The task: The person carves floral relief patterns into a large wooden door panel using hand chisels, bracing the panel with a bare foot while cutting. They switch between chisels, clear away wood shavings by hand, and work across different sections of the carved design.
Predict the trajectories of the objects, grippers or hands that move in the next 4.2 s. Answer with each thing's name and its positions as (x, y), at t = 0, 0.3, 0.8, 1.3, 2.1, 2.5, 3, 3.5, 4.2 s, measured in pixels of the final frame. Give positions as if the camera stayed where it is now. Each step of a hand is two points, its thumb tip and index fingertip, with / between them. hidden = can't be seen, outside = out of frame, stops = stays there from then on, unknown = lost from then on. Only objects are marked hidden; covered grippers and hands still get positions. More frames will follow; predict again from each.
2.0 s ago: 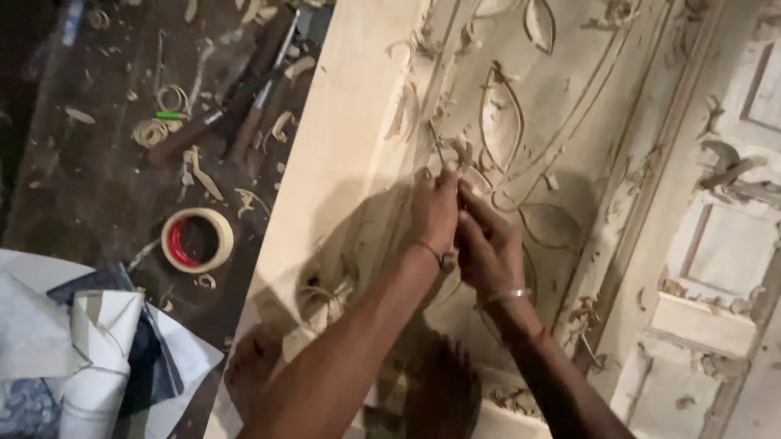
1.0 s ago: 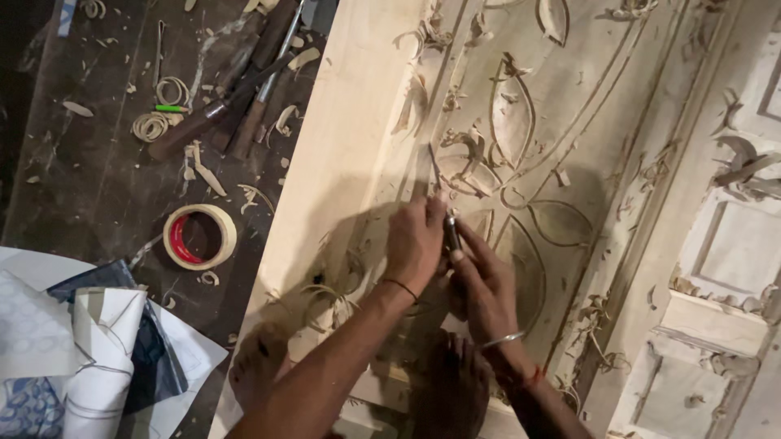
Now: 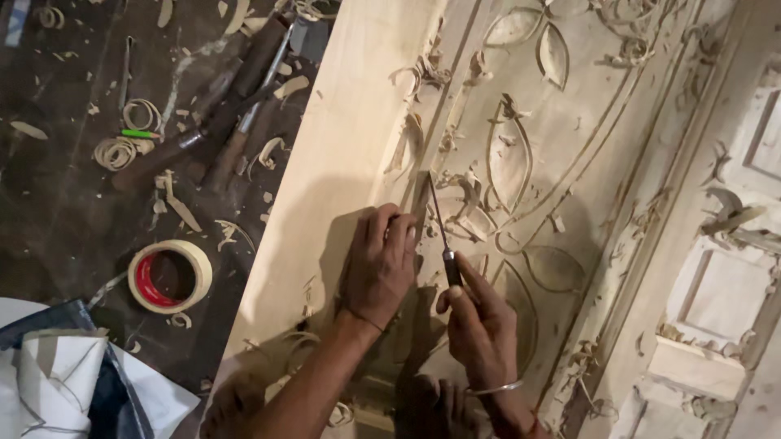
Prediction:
dark-handled carving chisel: (445, 244) (450, 220) (461, 176) (460, 181) (459, 180) (462, 172) (460, 165) (458, 173) (469, 148)
left hand: (412, 235)/(409, 220) (410, 234)/(406, 220) (402, 236)/(402, 224) (402, 236)/(401, 225) (398, 234)/(399, 222) (398, 234)/(399, 222) (387, 245)/(398, 221) stops
right hand: (460, 281)/(464, 247) (458, 265)/(462, 231) (465, 228)/(469, 193) (468, 223)/(471, 193) (469, 218)/(473, 188) (470, 212)/(473, 182) (468, 209)/(468, 180) (468, 193)/(472, 161) (477, 199)/(477, 165)

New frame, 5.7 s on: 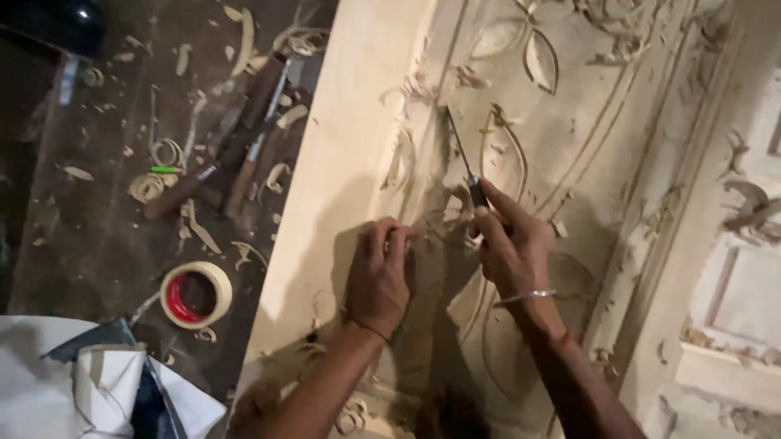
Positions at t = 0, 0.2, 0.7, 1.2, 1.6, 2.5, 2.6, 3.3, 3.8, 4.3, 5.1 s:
dark-handled carving chisel: (470, 174) (471, 170) (476, 156) (471, 158) (469, 164) (470, 146) (473, 144) (468, 135) (460, 121) (499, 132) (520, 164)
left hand: (401, 250)/(406, 229) (404, 252)/(404, 230) (405, 253)/(405, 227) (404, 253)/(405, 227) (393, 250)/(403, 224) (397, 248)/(400, 226) (397, 244)/(397, 225) (392, 251)/(399, 222) (402, 195)/(396, 182) (433, 122)/(430, 111) (446, 108)/(447, 87)
right hand: (486, 205)/(487, 175) (481, 206)/(484, 176) (486, 197)/(487, 169) (485, 196)/(483, 166) (481, 187)/(480, 158) (482, 177)/(479, 149) (479, 178)/(480, 151) (478, 169)/(480, 140) (472, 156)/(468, 130) (520, 160)/(510, 138) (533, 201)/(535, 171)

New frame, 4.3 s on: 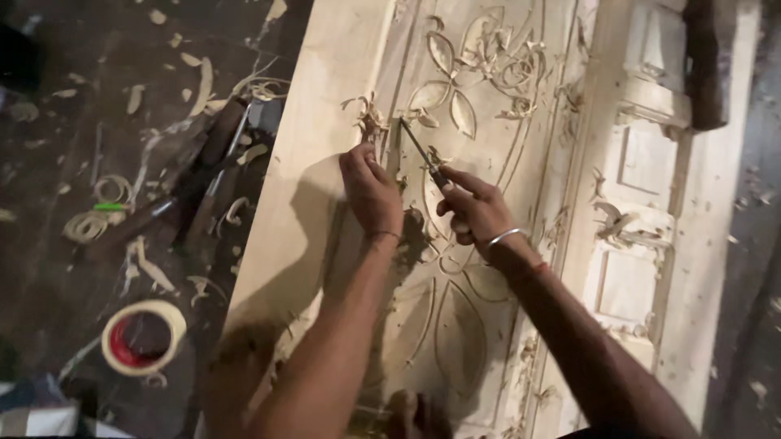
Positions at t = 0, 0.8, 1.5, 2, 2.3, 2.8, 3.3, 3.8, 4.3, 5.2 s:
dark-handled carving chisel: (431, 166) (449, 192) (401, 211) (406, 214) (410, 206) (412, 209) (411, 202) (413, 206) (416, 200) (419, 184)
left hand: (373, 157)/(371, 147) (386, 145)/(386, 128) (385, 201)/(375, 177) (383, 204)/(379, 182) (383, 202)/(380, 178) stops
right hand: (450, 189)/(439, 170) (463, 222)/(462, 198) (415, 246)/(416, 220) (416, 249)/(421, 226) (418, 239)/(422, 214) (423, 236)/(424, 211) (425, 234)/(426, 209) (424, 231)/(422, 206) (430, 225)/(428, 202) (430, 216)/(429, 194)

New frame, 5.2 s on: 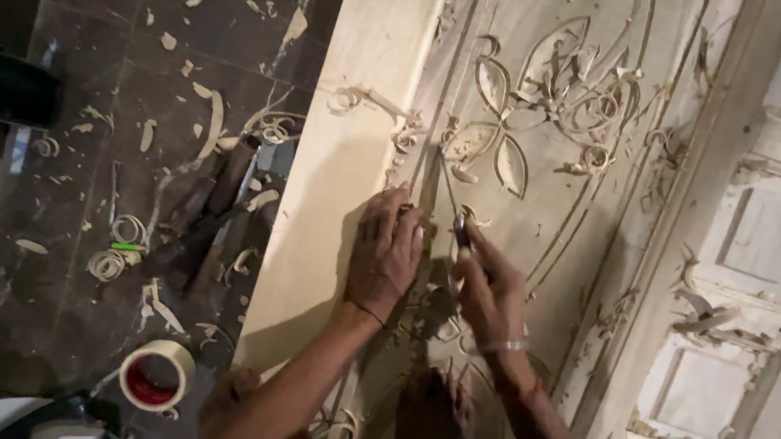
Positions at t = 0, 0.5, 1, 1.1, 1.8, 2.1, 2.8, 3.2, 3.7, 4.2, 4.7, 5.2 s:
dark-handled carving chisel: (458, 216) (453, 231) (457, 215) (459, 210) (462, 206) (462, 205) (465, 208) (456, 217) (453, 222) (452, 214) (454, 215) (457, 205)
left hand: (418, 229)/(416, 208) (420, 230)/(416, 207) (418, 229)/(416, 205) (420, 229)/(415, 204) (420, 229)/(415, 206) (420, 230)/(417, 204) (423, 226)/(419, 203) (434, 230)/(446, 200) (442, 238)/(460, 209) (436, 224)/(459, 203) (444, 224)/(458, 203) (447, 214)/(459, 196)
right hand: (464, 257)/(469, 226) (466, 259)/(469, 227) (466, 248)/(469, 220) (467, 247)/(473, 215) (471, 243)/(474, 214) (472, 240)/(474, 210) (474, 236)/(478, 210) (463, 250)/(466, 220) (465, 255)/(465, 225) (462, 253)/(463, 224) (463, 247)/(463, 218) (463, 239)/(462, 211)

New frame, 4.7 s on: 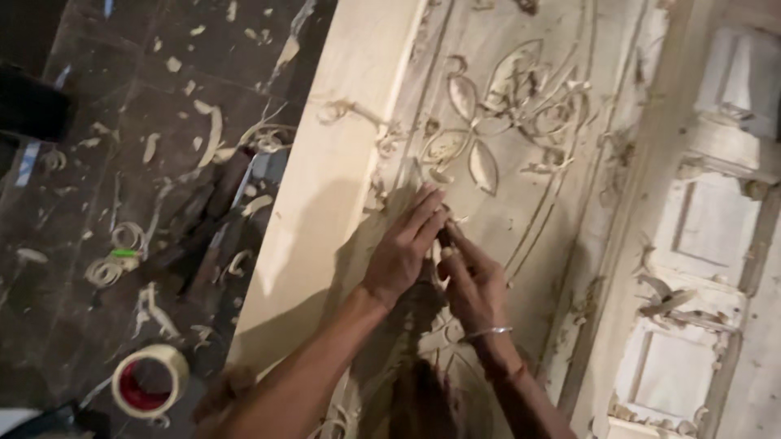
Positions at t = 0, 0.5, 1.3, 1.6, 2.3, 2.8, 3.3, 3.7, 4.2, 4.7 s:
dark-handled carving chisel: (438, 223) (441, 214) (439, 210) (441, 210) (440, 206) (438, 207) (443, 192) (442, 204) stops
left hand: (429, 231)/(442, 211) (431, 222)/(442, 205) (428, 220)/(445, 201) (428, 218)/(443, 202) (430, 209)/(444, 194) (426, 211)/(439, 196) (426, 200)/(443, 183) (429, 208)/(445, 193) (428, 199)/(447, 185) (431, 211)/(443, 194)
right hand: (448, 253)/(447, 226) (448, 245)/(445, 219) (445, 240)/(446, 214) (447, 240)/(445, 215) (445, 237)/(443, 210) (443, 232)/(443, 206) (451, 225)/(450, 200) stops

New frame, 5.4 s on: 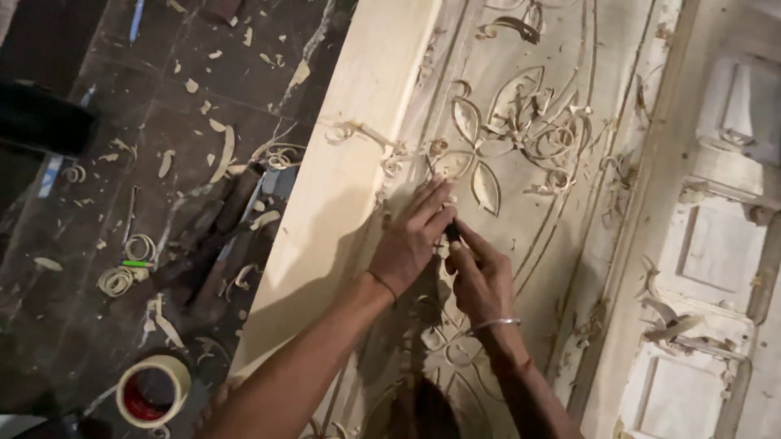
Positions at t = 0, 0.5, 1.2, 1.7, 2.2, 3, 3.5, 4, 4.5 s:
dark-handled carving chisel: (448, 217) (446, 210) (443, 194) (437, 170) (479, 184) (510, 203) (442, 216) (431, 216) (434, 234)
left hand: (434, 218)/(452, 206) (431, 212)/(447, 199) (430, 192)/(447, 178) (422, 185)/(440, 162) (474, 185)/(485, 169) (504, 193)/(514, 181) (432, 212)/(445, 199) (430, 199)/(419, 191) (430, 207)/(446, 228)
right hand: (460, 241)/(459, 220) (455, 234)/(452, 210) (449, 216)/(449, 194) (448, 198)/(448, 173) (491, 207)/(486, 184) (529, 233)/(524, 213) (444, 248)/(446, 221) (436, 254)/(432, 236) (442, 263)/(440, 238)

